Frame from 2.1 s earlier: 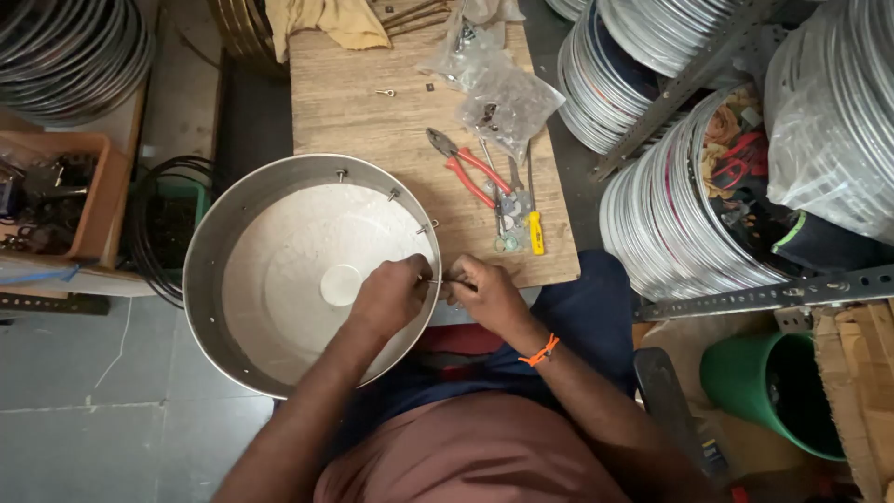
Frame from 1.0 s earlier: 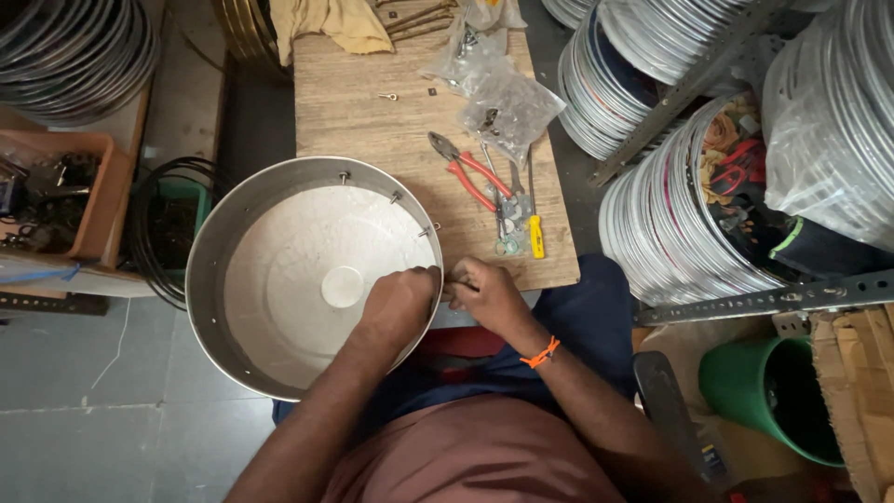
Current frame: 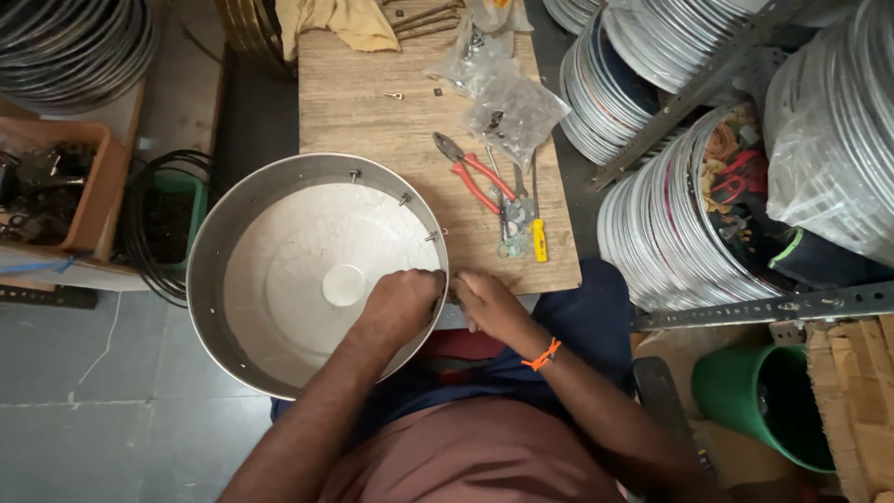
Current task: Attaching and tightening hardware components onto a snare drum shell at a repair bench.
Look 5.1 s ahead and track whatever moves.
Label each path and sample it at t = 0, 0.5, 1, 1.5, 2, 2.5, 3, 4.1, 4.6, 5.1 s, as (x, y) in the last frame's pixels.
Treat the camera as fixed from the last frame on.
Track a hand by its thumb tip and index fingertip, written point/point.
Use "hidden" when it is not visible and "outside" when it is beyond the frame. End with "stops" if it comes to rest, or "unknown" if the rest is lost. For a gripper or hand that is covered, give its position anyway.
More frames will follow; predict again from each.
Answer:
left hand: (429, 298)/(437, 292) (433, 295)/(439, 296) (430, 295)/(435, 291) (436, 292)/(440, 286) (432, 296)/(437, 292) (433, 294)/(436, 290) (431, 291)/(437, 288) (416, 275)/(435, 275) (416, 268)/(432, 265) (431, 287)/(432, 277)

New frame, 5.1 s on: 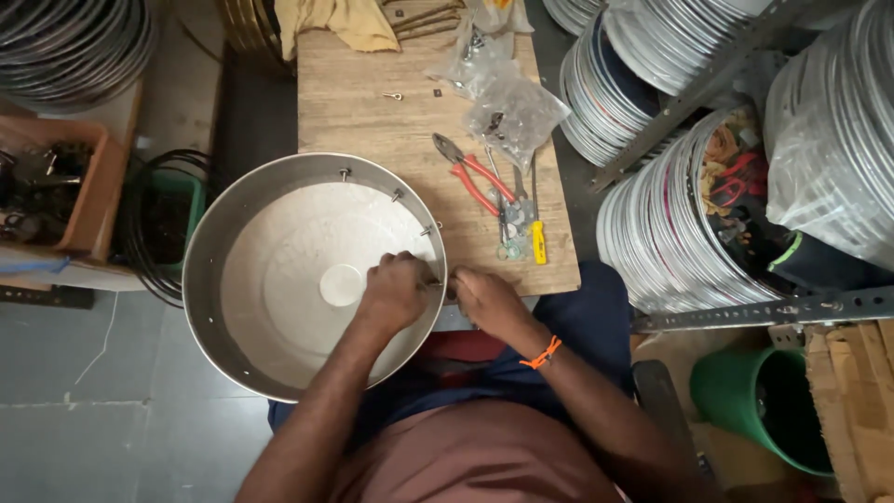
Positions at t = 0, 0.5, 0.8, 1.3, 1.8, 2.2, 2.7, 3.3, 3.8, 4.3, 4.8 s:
left hand: (429, 289)/(430, 279) (412, 272)/(430, 266) (420, 283)/(434, 280) (414, 274)/(434, 271) (465, 302)/(438, 286) (443, 306)/(442, 292) (447, 299)/(441, 283) (439, 314)/(443, 277) (437, 310)/(435, 275) stops
right hand: (455, 283)/(458, 293) (456, 282)/(461, 292) (453, 283)/(459, 295) (454, 283)/(460, 301) (458, 282)/(462, 298) (455, 300)/(462, 280) (447, 285)/(455, 294) (454, 274)/(459, 293) (459, 280)/(462, 280) (454, 281)/(459, 277) (439, 275)/(439, 273)

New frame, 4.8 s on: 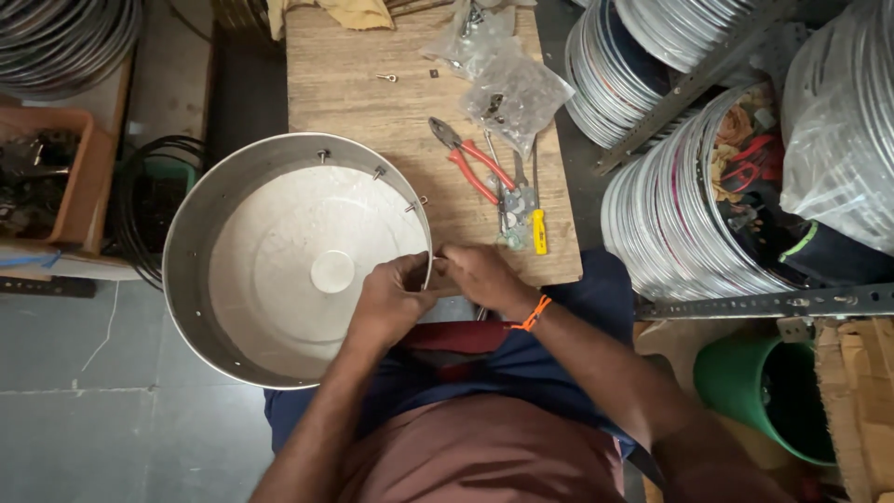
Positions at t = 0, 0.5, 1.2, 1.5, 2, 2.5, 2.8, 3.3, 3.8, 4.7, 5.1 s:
small metal eye bolt: (436, 256) (421, 205) stops
small metal eye bolt: hidden hidden hidden hidden hidden (516, 96) (481, 196) (457, 280) (470, 304) (465, 295) (464, 294)
left hand: (427, 296)/(436, 263) (422, 296)/(403, 259) (417, 326)/(410, 317) (424, 321)/(416, 299) (421, 324)/(422, 292) (413, 316)/(411, 290) (432, 268)/(426, 234) (454, 294)/(455, 271) (467, 320)/(466, 293) (462, 308)/(460, 288) (464, 308)/(460, 285)
right hand: (437, 263)/(437, 260) (498, 222)/(490, 209) (503, 198)/(500, 184) (502, 160)/(503, 148) (495, 119)/(488, 100) (517, 92)/(512, 92) (498, 189)/(486, 183) (474, 278)/(475, 260) (489, 298)/(483, 296) (487, 288)/(481, 282) (487, 287)/(480, 281)

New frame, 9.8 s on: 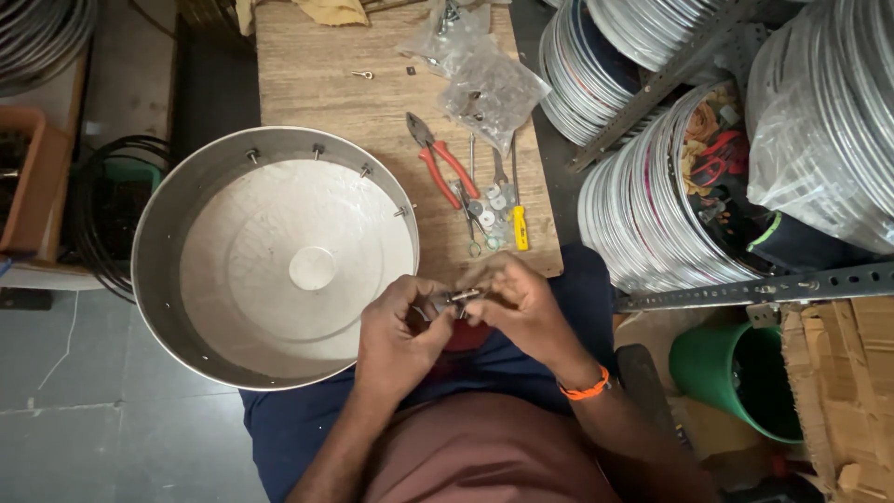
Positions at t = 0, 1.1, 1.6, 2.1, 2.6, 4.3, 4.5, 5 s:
small metal eye bolt: (465, 295) (458, 303) (467, 300) (460, 311) (509, 255) (512, 209) (522, 265) (498, 295)
round grey washer: hidden hidden hidden hidden (483, 220) (503, 211) (494, 234) (467, 300)
left hand: (450, 309)/(438, 296) (455, 314)/(448, 308) (451, 307)/(446, 314) (453, 320)/(450, 326) (393, 308)/(405, 325) unknown
right hand: (469, 298)/(465, 278) (471, 307)/(469, 302) (472, 306)/(466, 289) (471, 319)/(464, 312) (513, 258)/(506, 253) (509, 213)/(507, 209) (511, 263)/(511, 251) (503, 304)/(490, 276)

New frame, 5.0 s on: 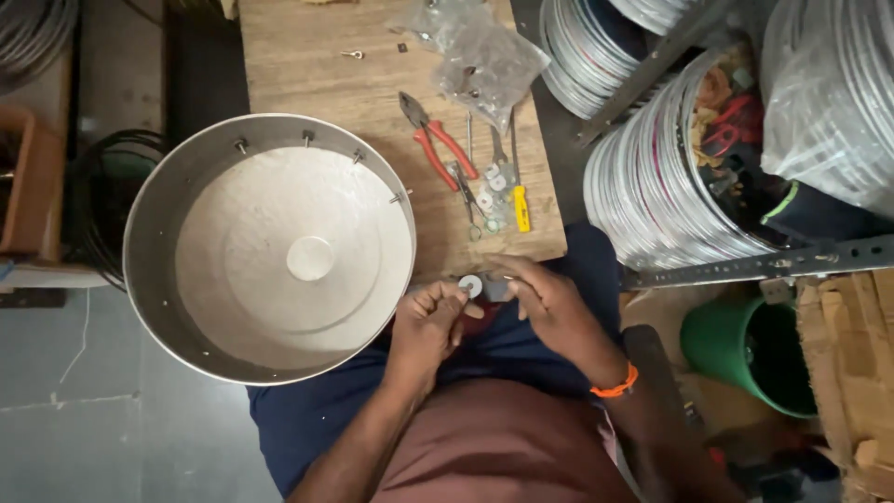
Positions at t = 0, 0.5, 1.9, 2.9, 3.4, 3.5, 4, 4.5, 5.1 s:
small metal eye bolt: (503, 279) (520, 256) (470, 259) (424, 244) stops
round grey washer: (471, 285) (470, 281) (355, 258) (374, 247) (391, 244) hidden hidden hidden hidden
left hand: (464, 292)/(473, 310) (465, 288)/(468, 301) (362, 278)/(374, 249) (367, 249)/(374, 240) (392, 249)/(398, 237) (399, 250)/(399, 237) (405, 253)/(402, 253) stops
right hand: (508, 289)/(494, 260) (536, 257)/(524, 248) (484, 263)/(477, 253) (434, 249)/(432, 240) (432, 250)/(426, 241) (432, 251)/(427, 243) (429, 252)/(427, 246) (428, 254)/(425, 247) (427, 242)/(428, 263)

